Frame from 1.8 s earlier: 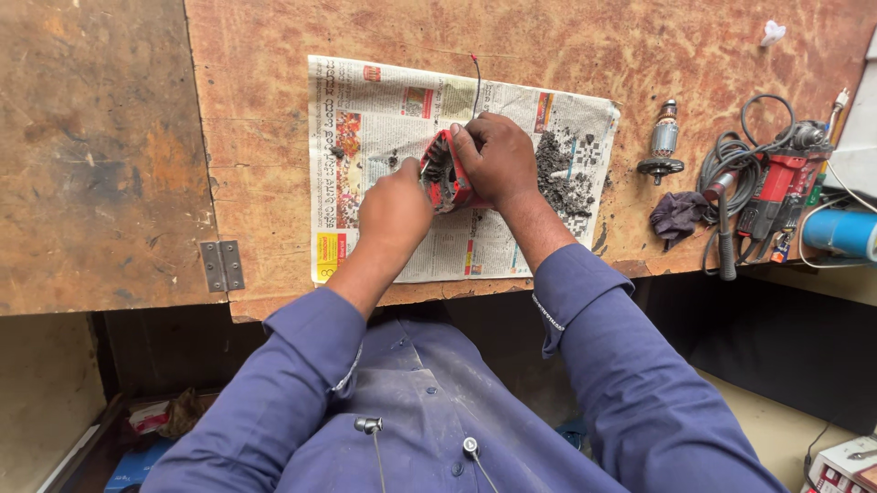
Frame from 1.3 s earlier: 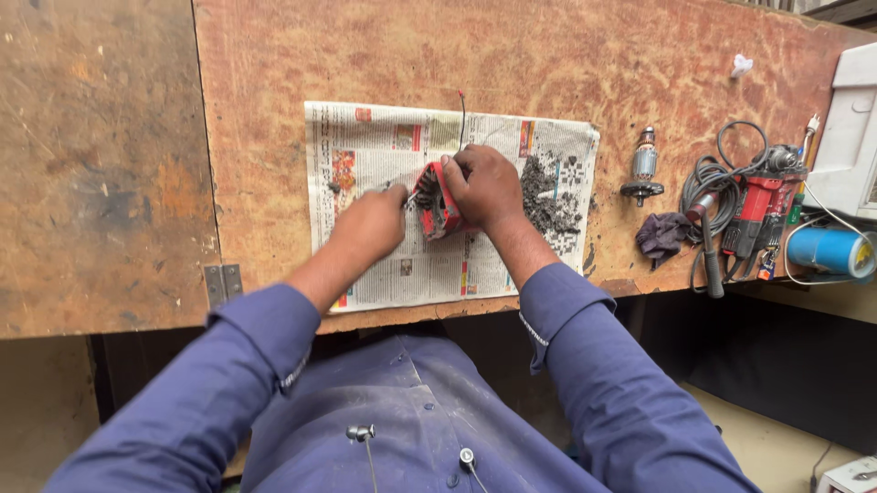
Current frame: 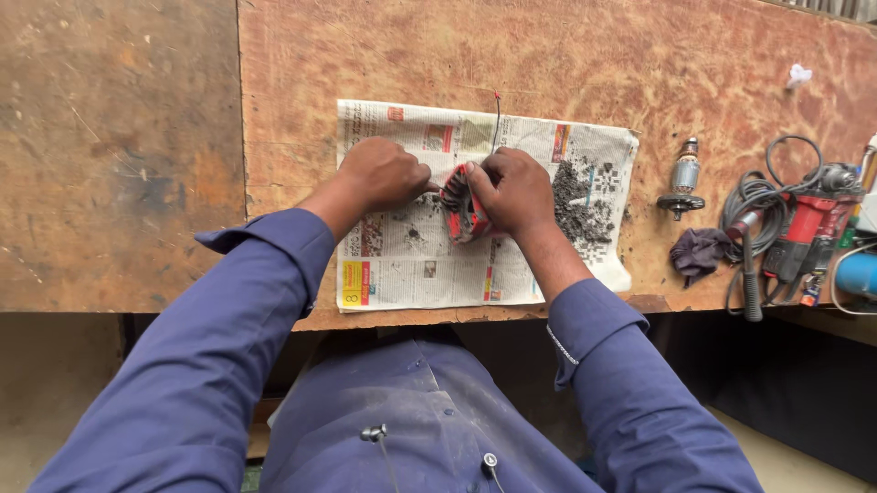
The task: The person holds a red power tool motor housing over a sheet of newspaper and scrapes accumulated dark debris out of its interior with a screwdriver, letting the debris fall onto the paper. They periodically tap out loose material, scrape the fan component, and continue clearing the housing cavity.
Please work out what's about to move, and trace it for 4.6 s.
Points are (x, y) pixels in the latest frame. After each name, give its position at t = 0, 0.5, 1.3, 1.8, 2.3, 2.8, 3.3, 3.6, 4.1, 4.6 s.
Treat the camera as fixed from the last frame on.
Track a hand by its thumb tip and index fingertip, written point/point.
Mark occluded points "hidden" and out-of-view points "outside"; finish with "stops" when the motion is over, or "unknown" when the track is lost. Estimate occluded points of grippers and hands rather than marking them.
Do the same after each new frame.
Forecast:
red motor housing: (470, 203) (470, 204) (468, 203) (470, 202) (471, 200) (490, 216) stops
green-handled screwdriver: (430, 186) (434, 183) (415, 214) (434, 205) (392, 226) (389, 266) (411, 275) (404, 262) (424, 261) (486, 248)
left hand: (440, 186)/(411, 187) (439, 174)/(419, 165) (400, 225)/(401, 221) (417, 206)/(415, 208) (394, 237)/(394, 221) (397, 259)/(398, 257) (337, 253)/(289, 241) (347, 243)/(323, 241) (387, 238)/(389, 237) (440, 276)/(430, 275)
right hand: (465, 164)/(483, 176) (466, 166)/(485, 179) (467, 163)/(479, 176) (468, 156)/(481, 170) (461, 151)/(475, 165) (461, 243)/(464, 245) (413, 287)/(404, 268) (405, 271)/(396, 252) (428, 274)/(420, 251) (479, 282)/(463, 271)

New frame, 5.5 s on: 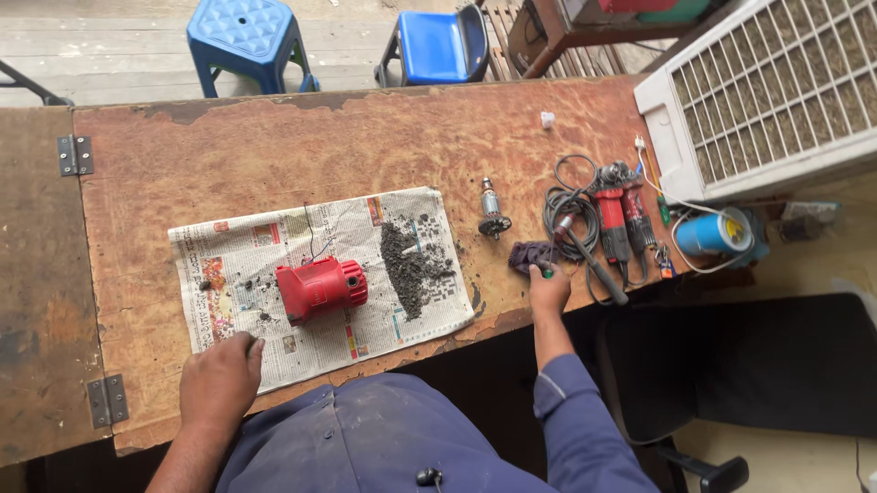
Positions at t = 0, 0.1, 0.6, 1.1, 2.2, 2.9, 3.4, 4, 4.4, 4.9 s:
red motor housing: (321, 288) (321, 288) (321, 288) (321, 288) (321, 288) (314, 293) (355, 307) (354, 313) (336, 322) (339, 330)
green-handled screwdriver: (548, 266) (553, 264) (372, 261) (324, 341) (301, 346) (239, 341) (251, 349) (291, 368) (292, 357) (300, 364)
purple rag: (530, 256) (513, 260) (313, 287) (259, 320) (158, 367) (143, 383) stops
left hand: (258, 344)/(253, 336) (272, 340)/(261, 323) (288, 273)/(317, 257) (280, 352)/(276, 337) (214, 350)/(164, 311) (267, 339)/(270, 325) (272, 352)/(271, 343) (294, 383)/(290, 359) (292, 390)/(288, 362) (298, 395)/(292, 367)
right hand: (526, 254)/(536, 250) (524, 253)/(528, 251) (368, 287)/(375, 281) (328, 349)/(335, 343) (300, 365)/(294, 342) (319, 331)/(287, 246) (337, 343)/(377, 272) (360, 353)/(371, 274) (339, 355)/(342, 287) (326, 366)/(352, 294)

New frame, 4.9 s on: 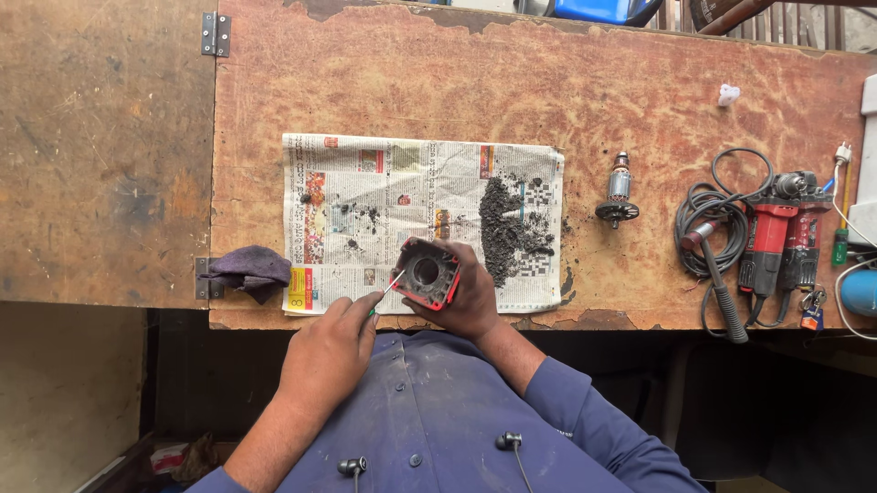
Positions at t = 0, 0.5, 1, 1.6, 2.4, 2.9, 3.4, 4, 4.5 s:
red motor housing: (428, 274) (418, 290) (413, 292) (414, 291) (414, 283) (415, 298) (412, 302) (398, 289) (410, 271)
green-handled screwdriver: (382, 294) (380, 310) (381, 321) (373, 305) (354, 306) (338, 296) (353, 306) (348, 282) (398, 259)
left hand: (374, 322)/(375, 295) (370, 343)/(375, 313) (366, 350)/(373, 321) (354, 348)/(368, 311) (341, 339)/(349, 308) (329, 300)/(343, 295) (335, 300)/(336, 304) (343, 270)/(343, 276) (403, 241)/(397, 247)
right hand: (404, 302)/(449, 242) (391, 312)/(428, 270) (390, 313)/(426, 272) (390, 310)/(421, 269) (391, 306)/(420, 259) (397, 319)/(407, 277) (391, 319)/(382, 300) (382, 308)/(366, 272) (424, 295)/(404, 244)

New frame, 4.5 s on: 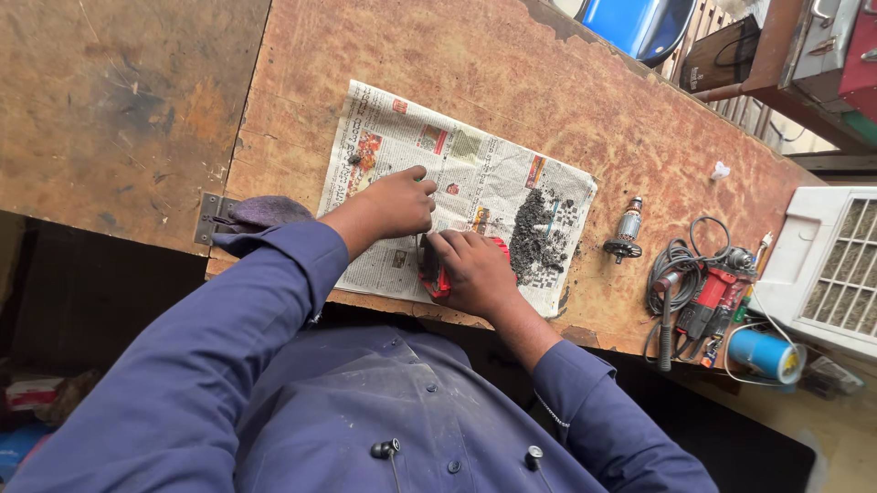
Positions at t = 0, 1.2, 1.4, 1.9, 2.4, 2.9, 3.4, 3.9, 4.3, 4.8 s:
green-handled screwdriver: (417, 240) hidden hidden (425, 253) (419, 263) (409, 273) (417, 274) (426, 274) (423, 260) (424, 255)
left hand: (429, 223)/(418, 226) (436, 238)/(423, 241) (436, 237)/(422, 241) (430, 234)/(419, 237) (405, 250)/(400, 259) (393, 276)/(392, 277) (397, 282)/(397, 281) (411, 290)/(410, 284) (411, 277)/(407, 270) (410, 257)/(408, 256)
right hand: (432, 281)/(430, 227) (431, 281)/(449, 231) (429, 275)/(446, 228) (429, 277)/(447, 228) (435, 280)/(450, 236) (437, 284)/(449, 236) (432, 279)/(446, 230) (434, 282)/(446, 232) (436, 280)/(446, 232) (429, 279)/(453, 212)

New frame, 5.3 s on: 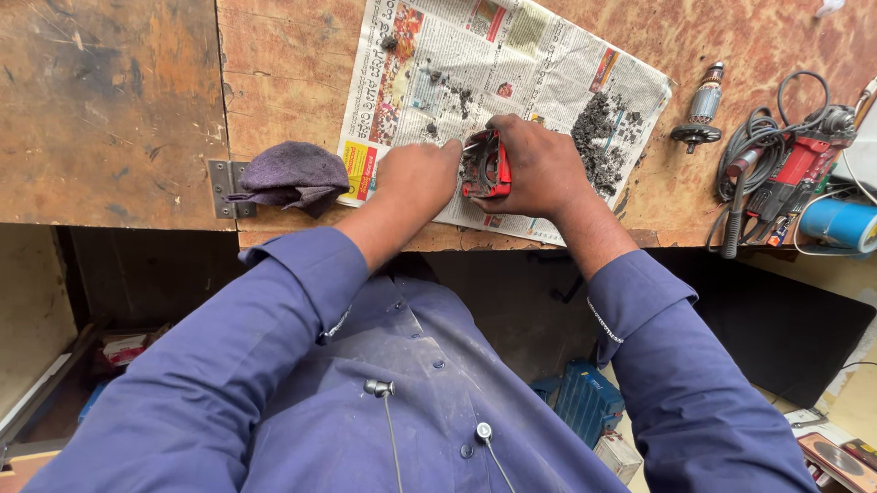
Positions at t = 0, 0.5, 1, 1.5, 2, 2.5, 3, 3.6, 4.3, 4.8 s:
red motor housing: (493, 164) (493, 165) (495, 166) (501, 163) (503, 162) (499, 162) (502, 165) (494, 173) (499, 186) (497, 190)
green-handled screwdriver: (465, 148) hidden hidden hidden hidden hidden hidden hidden (471, 209) (453, 198)
left hand: (448, 168)/(445, 167) (450, 172)/(447, 172) (463, 179)/(461, 180) (466, 173)/(463, 172) (466, 167)/(464, 168) (469, 186)/(466, 185) (467, 181)/(467, 183) (458, 192)/(457, 191) (455, 217)/(452, 216) (440, 206)/(437, 205)
right hand: (472, 199)/(490, 116) (474, 199)/(491, 120) (479, 197)/(494, 121) (476, 197)/(494, 118) (474, 198)/(498, 115) (480, 196)/(504, 115) (482, 196)/(505, 123) (476, 201)/(499, 135) (467, 196)/(494, 153) (463, 192)/(492, 163)

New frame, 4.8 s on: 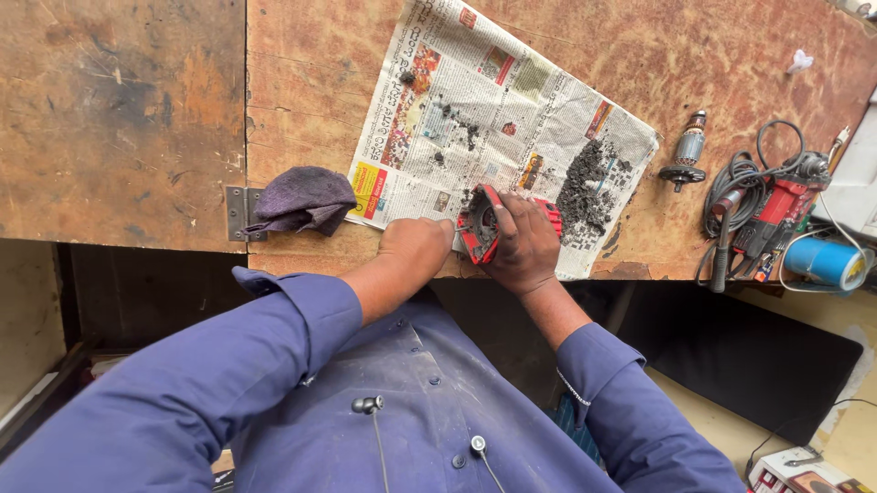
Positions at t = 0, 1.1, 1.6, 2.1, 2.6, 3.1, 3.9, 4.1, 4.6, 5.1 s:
red motor housing: (499, 223) (499, 227) (486, 217) (496, 177) (496, 166) (526, 146) (546, 155) (545, 153) (596, 175) (572, 224)
green-handled screwdriver: (455, 229) (456, 230) (389, 206) (382, 182) (378, 185) (377, 182) (373, 204) (375, 207) (382, 201) (395, 188)
left hand: (442, 236)/(439, 235) (436, 245)/(433, 244) (377, 228)/(383, 205) (381, 204)/(379, 171) (374, 203)/(374, 170) (361, 206)/(372, 172) (363, 228)/(368, 196) (364, 226)/(371, 199) (365, 219)/(379, 194) (406, 213)/(394, 195)
right hand: (466, 224)/(495, 198) (471, 229)/(497, 206) (473, 250)/(497, 185) (501, 216)/(517, 147) (487, 194)/(513, 126) (518, 165)/(577, 92) (521, 161)/(569, 138) (520, 157)/(573, 127) (636, 185)/(639, 164) (616, 235)/(591, 209)

